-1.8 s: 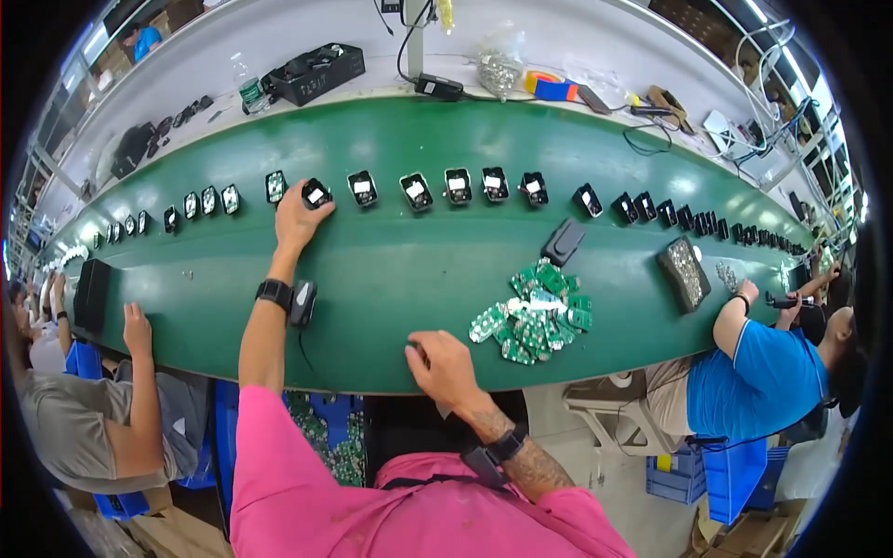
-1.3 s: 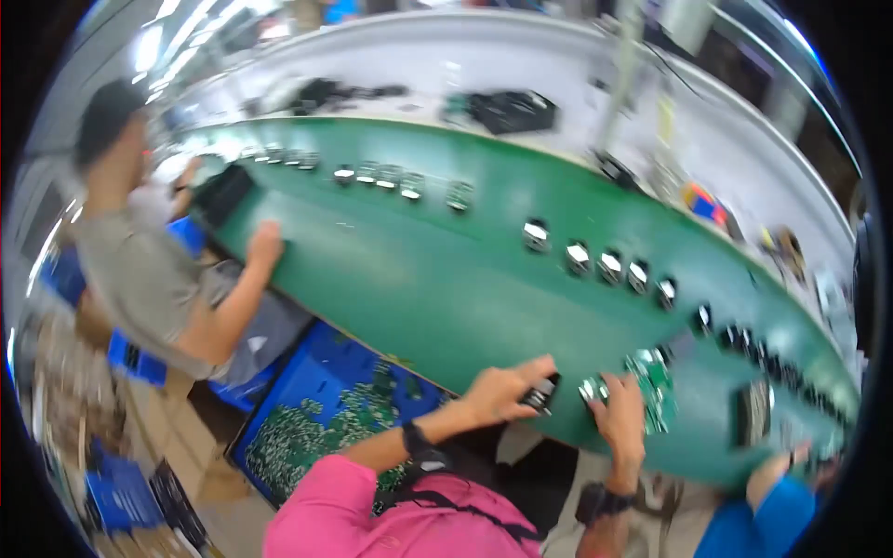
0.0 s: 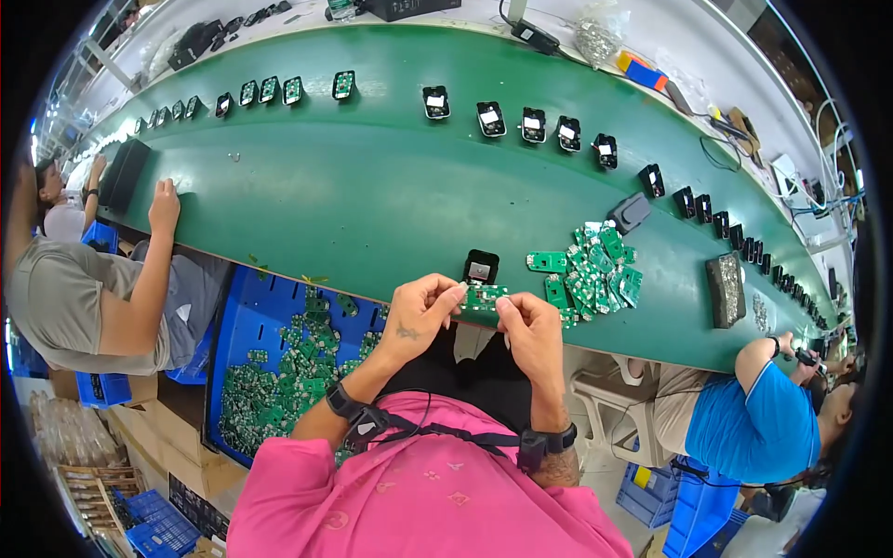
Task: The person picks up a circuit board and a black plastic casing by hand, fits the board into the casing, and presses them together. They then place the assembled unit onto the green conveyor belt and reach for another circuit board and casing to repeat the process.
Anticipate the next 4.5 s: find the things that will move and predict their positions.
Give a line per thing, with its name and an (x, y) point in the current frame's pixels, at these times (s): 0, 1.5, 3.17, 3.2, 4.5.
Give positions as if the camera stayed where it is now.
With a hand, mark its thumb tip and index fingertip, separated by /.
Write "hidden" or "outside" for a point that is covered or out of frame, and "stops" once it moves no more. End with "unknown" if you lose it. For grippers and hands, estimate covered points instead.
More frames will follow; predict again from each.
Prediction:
black plastic casing: (480, 269) (480, 269) (495, 286) (496, 286) (478, 317)
green circuit board: (483, 297) (492, 291) (492, 301) (493, 300) (474, 331)
left hand: (459, 290)/(462, 296) (473, 313)/(464, 239) (497, 313)/(503, 261) (497, 313)/(503, 263) (487, 336)/(483, 285)
right hand: (505, 303)/(501, 311) (509, 294)/(499, 310) (509, 307)/(503, 313) (509, 306)/(504, 311) (494, 326)/(497, 321)

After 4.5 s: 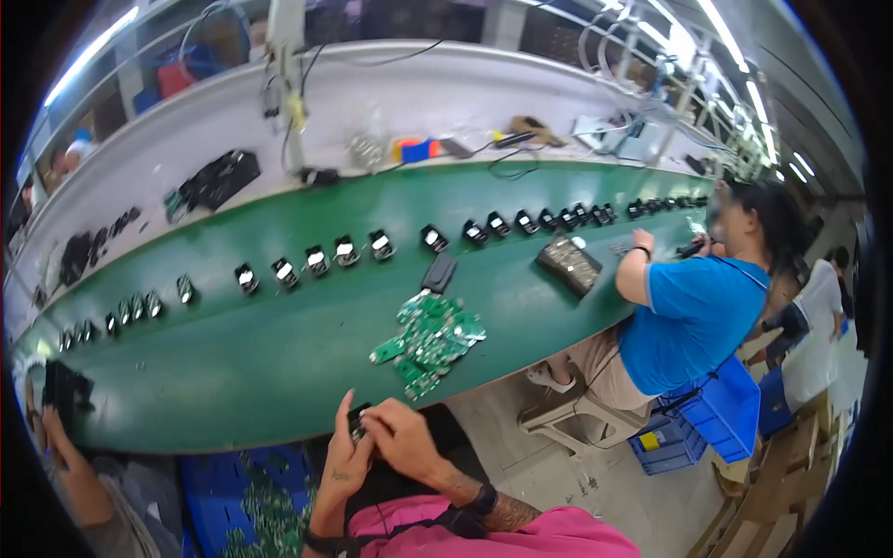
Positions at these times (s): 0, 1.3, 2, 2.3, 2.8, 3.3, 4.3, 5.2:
black plastic casing: (360, 420) (379, 403) (385, 406) (386, 404) (386, 402) (381, 401) (392, 397) (396, 404)
green circuit board: (360, 431) (384, 415) (388, 420) (390, 413) (393, 412) (388, 411) (401, 412) (405, 413)
left hand: (373, 430)/(352, 395) (381, 430)/(367, 388) (390, 433)/(377, 387) (389, 431)/(372, 387) (391, 432)/(373, 385) (385, 428)/(368, 383) (395, 429)/(384, 380) (398, 433)/(392, 381)
right hand: (368, 418)/(370, 414) (403, 405)/(404, 408) (399, 410)/(395, 410) (402, 412)/(405, 414) (405, 418)/(407, 412) (413, 410)/(402, 418) (415, 418)/(415, 418) (415, 422)/(417, 421)

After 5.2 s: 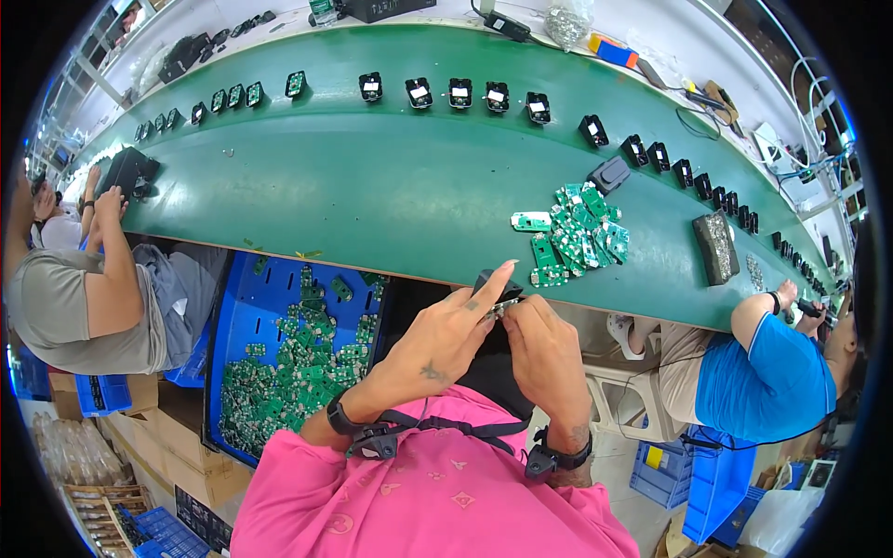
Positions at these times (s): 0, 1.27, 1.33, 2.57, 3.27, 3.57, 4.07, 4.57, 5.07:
black plastic casing: (498, 289) (494, 324) (492, 330) (498, 347) (503, 337) (497, 326) (499, 331) (492, 317) (499, 330)
green circuit board: (504, 304) (496, 341) (506, 342) (500, 357) (500, 339) (496, 326) (498, 331) (491, 318) (497, 330)
left hand: (484, 323)/(508, 261) (490, 348)/(496, 295) (491, 351)/(499, 299) (479, 358)/(499, 318) (486, 343)/(492, 308) (483, 322)/(489, 294) (481, 331)/(491, 306) (477, 302)/(484, 265) (482, 338)/(486, 290)
right hand: (509, 320)/(511, 319) (520, 337)/(516, 346) (529, 335)/(521, 345) (504, 353)/(515, 365) (506, 337)/(511, 311) (507, 321)/(502, 304) (506, 327)/(501, 311) (506, 310)/(494, 295) (505, 328)/(511, 302)

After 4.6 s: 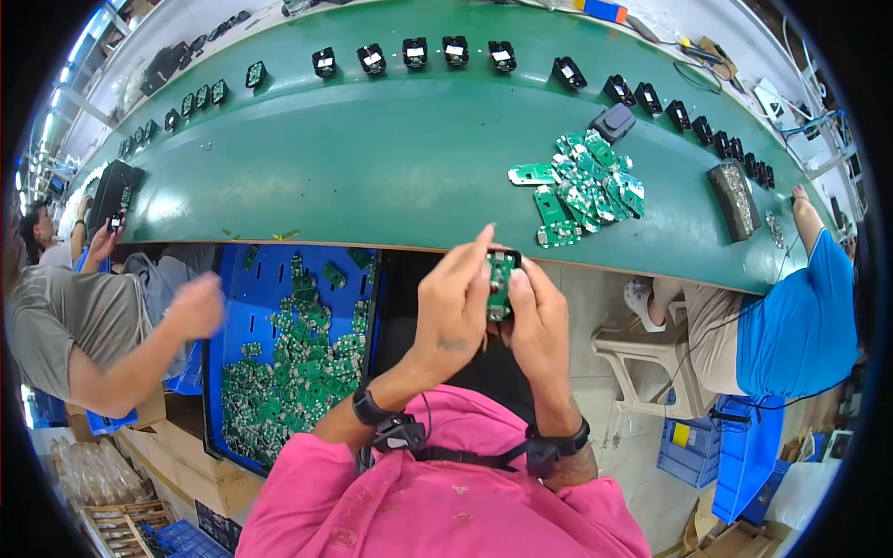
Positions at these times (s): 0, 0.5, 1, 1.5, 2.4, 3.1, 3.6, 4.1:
black plastic casing: (501, 283) (512, 297) (504, 261) (403, 178) (278, 75) stops
green circuit board: (500, 283) (509, 297) (504, 254) (401, 178) (277, 73) stops
black plastic casing: (371, 59) (371, 59) (371, 59) (371, 59) (364, 69) (462, 192) stops
green circuit board: (560, 234) (560, 234) (560, 234) (560, 234) (560, 234) (550, 256) (512, 219) (479, 216)
left hand: (482, 269)/(486, 225) (492, 311)/(491, 251) (485, 232)/(501, 236) (415, 205)/(405, 147) (378, 88)/(360, 49) (460, 246)/(441, 183) (472, 224)/(468, 212) (473, 231)/(475, 221)
right hand: (517, 277)/(502, 261) (518, 297)/(521, 267) (532, 245)/(507, 241) (458, 210)/(464, 190) (448, 216)/(457, 207) (547, 283)/(563, 246) (533, 237)/(528, 212) (499, 231)/(489, 202)

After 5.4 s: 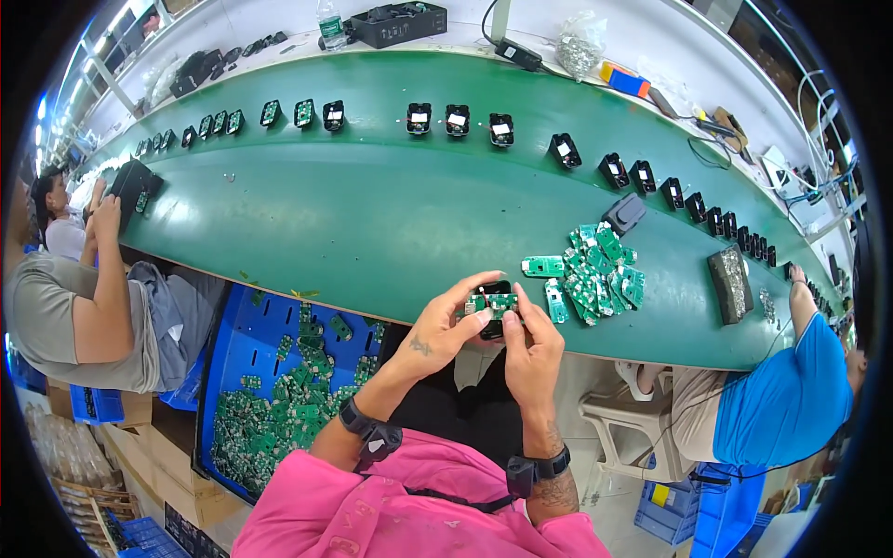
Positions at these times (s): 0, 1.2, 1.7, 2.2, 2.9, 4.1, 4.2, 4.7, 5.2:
black plastic casing: (493, 308) (495, 343) (493, 356) (483, 350) (475, 384) (498, 395) (498, 396) (503, 380) (519, 376)
green circuit board: (490, 304) (500, 355) (496, 368) (490, 353) (501, 376) (506, 386) (506, 387) (499, 371) (513, 368)
left hand: (492, 315)/(498, 275) (488, 368)/(497, 306) (480, 380)/(502, 321) (481, 375)/(488, 317) (498, 409)/(494, 332) (482, 404)/(508, 350) (482, 408)/(509, 355) (484, 388)/(501, 339) (498, 370)/(505, 321)
right hand: (511, 315)/(518, 288) (510, 366)/(516, 361) (509, 377)/(510, 370) (509, 361)/(512, 361) (524, 364)/(516, 364) (520, 378)/(519, 385) (522, 377)/(520, 385) (523, 368)/(525, 365) (529, 361)/(531, 337)

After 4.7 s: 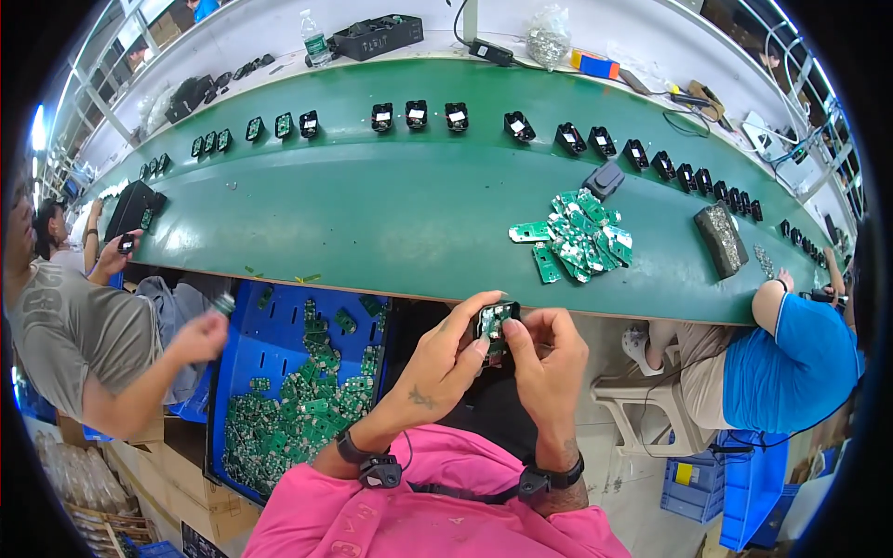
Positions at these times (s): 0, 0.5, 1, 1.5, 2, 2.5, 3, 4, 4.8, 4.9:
black plastic casing: (497, 325) (510, 319) (493, 303) (508, 318) (512, 321) (496, 309) (503, 317) (511, 324) (504, 318) (501, 317)
green circuit board: (494, 325) (507, 319) (493, 303) (506, 317) (510, 321) (496, 304) (503, 317) (509, 322) (503, 317) (500, 317)
left hand: (481, 342)/(492, 294) (493, 322)/(494, 276) (480, 297)/(489, 273) (489, 330)/(503, 278) (490, 331)/(502, 270) (483, 299)/(494, 285) (489, 345)/(499, 270) (498, 320)/(526, 285) (494, 315)/(512, 278) (492, 310)/(508, 274)
right hand: (517, 321)/(520, 320) (522, 311)/(521, 291) (504, 313)/(503, 283) (510, 328)/(508, 287) (523, 303)/(508, 289) (516, 300)/(494, 308) (509, 340)/(506, 288) (506, 343)/(503, 329) (497, 340)/(495, 341) (506, 327)/(496, 327)

